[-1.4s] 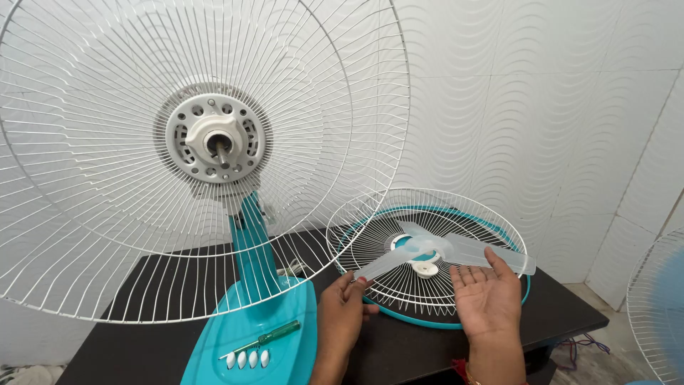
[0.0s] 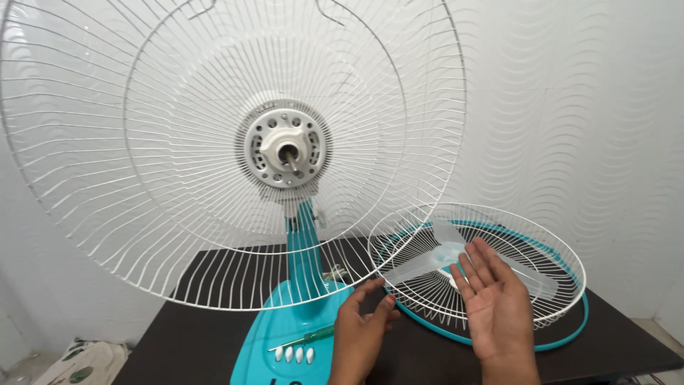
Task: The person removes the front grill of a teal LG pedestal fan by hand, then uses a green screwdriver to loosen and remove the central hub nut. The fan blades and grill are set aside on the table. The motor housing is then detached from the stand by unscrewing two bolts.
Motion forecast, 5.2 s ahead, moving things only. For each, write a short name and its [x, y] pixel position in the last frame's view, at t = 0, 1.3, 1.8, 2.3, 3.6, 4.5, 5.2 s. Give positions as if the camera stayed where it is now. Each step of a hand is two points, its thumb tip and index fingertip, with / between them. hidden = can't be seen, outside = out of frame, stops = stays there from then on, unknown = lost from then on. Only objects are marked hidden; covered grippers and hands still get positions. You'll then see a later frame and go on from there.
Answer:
teal fan stand with motor: [307, 278] [307, 278] [308, 282] [304, 281] [284, 288] stops
left hand: [393, 295]/[384, 281] [271, 341]/[275, 329] [267, 346]/[246, 352] [278, 344]/[249, 355] [266, 194]/[234, 147] [244, 179]/[211, 131] [220, 150]/[174, 124]
right hand: [496, 255]/[476, 244] [340, 320]/[344, 310] outside/[353, 322] outside/[354, 312] [276, 197]/[278, 129] [266, 181]/[290, 130] [260, 165]/[291, 137]

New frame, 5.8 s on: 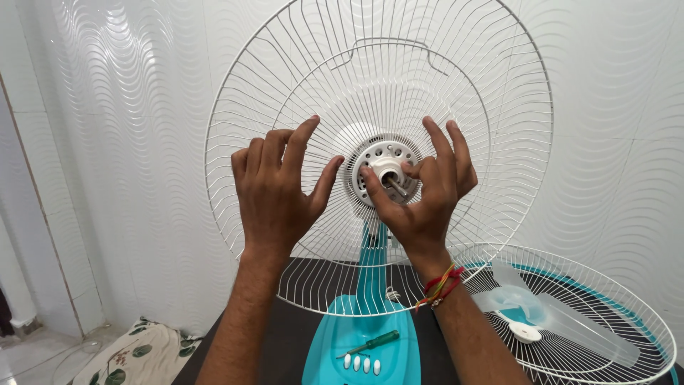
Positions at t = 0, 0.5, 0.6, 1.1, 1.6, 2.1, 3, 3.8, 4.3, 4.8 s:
left hand: [338, 161]/[309, 122] [337, 168]/[310, 127] [342, 174]/[323, 134] [386, 222]/[382, 156] [388, 205]/[379, 162] [387, 210]/[377, 163] [385, 209]/[376, 165] [385, 209]/[372, 171] [384, 209]/[370, 175] [383, 210]/[367, 180]
right hand: [368, 172]/[401, 172] [369, 193]/[402, 172] [377, 197]/[405, 169] [382, 196]/[404, 171] [383, 193]/[405, 175] [382, 195]/[404, 175] [382, 196]/[402, 168] [384, 200]/[398, 165] stops

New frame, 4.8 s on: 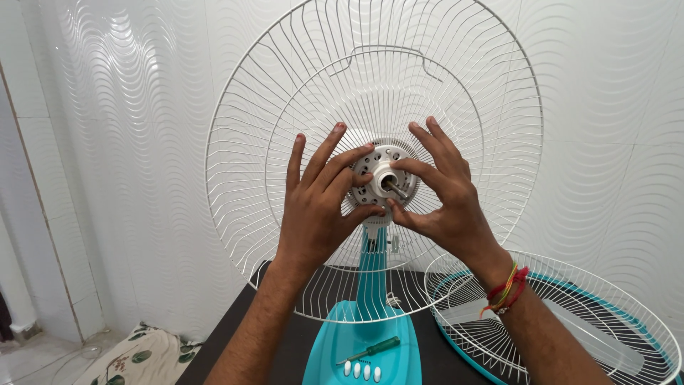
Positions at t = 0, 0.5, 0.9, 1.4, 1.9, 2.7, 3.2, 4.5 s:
left hand: [383, 216]/[366, 186] [384, 213]/[365, 183] [383, 215]/[364, 184] [385, 217]/[363, 185] [391, 218]/[380, 160] [395, 218]/[377, 160] [394, 219]/[368, 165] [387, 205]/[362, 190]
right hand: [385, 211]/[391, 175] [387, 213]/[390, 172] [389, 218]/[387, 169] [399, 208]/[378, 175] [404, 199]/[398, 156] [405, 194]/[405, 180] [408, 186]/[410, 175] [403, 198]/[387, 161]

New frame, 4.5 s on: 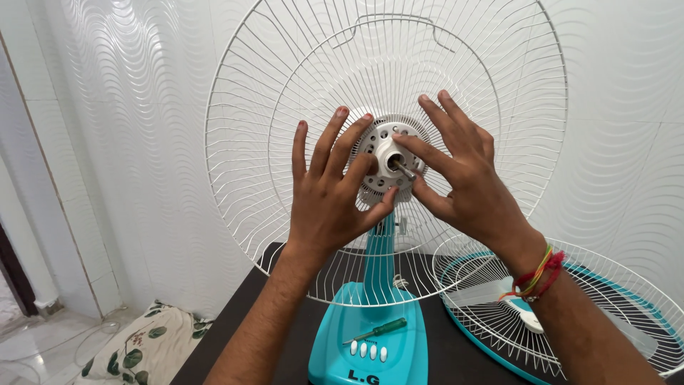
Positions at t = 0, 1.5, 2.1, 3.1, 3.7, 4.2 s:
left hand: [395, 189]/[369, 173] [405, 185]/[374, 156] [403, 187]/[381, 140] [394, 187]/[374, 149] [396, 185]/[374, 159] [402, 180]/[369, 171]
right hand: [412, 181]/[395, 142] [407, 170]/[418, 152] [408, 169]/[409, 147] [398, 173]/[376, 164] [401, 166]/[422, 163] [400, 163]/[404, 143]

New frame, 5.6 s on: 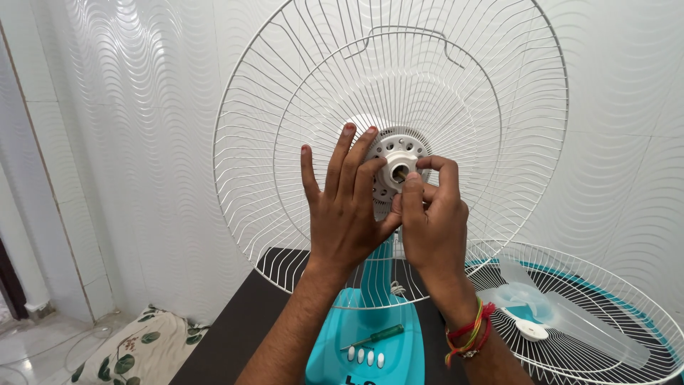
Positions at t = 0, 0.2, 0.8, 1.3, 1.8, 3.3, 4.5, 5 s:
left hand: [405, 190]/[380, 165] [403, 190]/[380, 165] [406, 192]/[384, 152] [409, 194]/[379, 171] [411, 197]/[383, 158] [405, 195]/[378, 180] [405, 194]/[379, 160] [410, 198]/[386, 153]
right hand: [410, 175]/[417, 165] [410, 176]/[415, 158] [410, 177]/[415, 157] [408, 175]/[413, 159] [409, 177]/[419, 148] [411, 177]/[420, 159] [408, 178]/[387, 165] [410, 179]/[405, 160]

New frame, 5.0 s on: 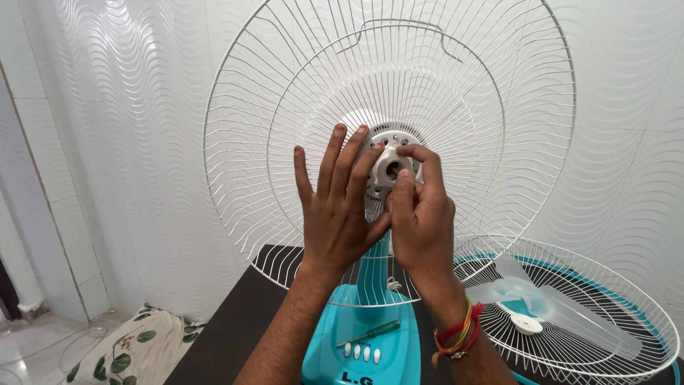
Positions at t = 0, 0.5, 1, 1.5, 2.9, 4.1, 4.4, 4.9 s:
left hand: [404, 193]/[379, 148] [400, 193]/[373, 168] [399, 192]/[374, 155] [397, 192]/[373, 176] [393, 200]/[378, 165] [316, 281]/[245, 269] [324, 272]/[305, 256] [326, 264]/[325, 260]
right hand: [404, 174]/[399, 155] [404, 173]/[416, 155] [398, 172]/[380, 158] [404, 173]/[405, 155] [407, 172]/[419, 155] [408, 175]/[387, 169] [407, 173]/[386, 167] [380, 195]/[420, 161]

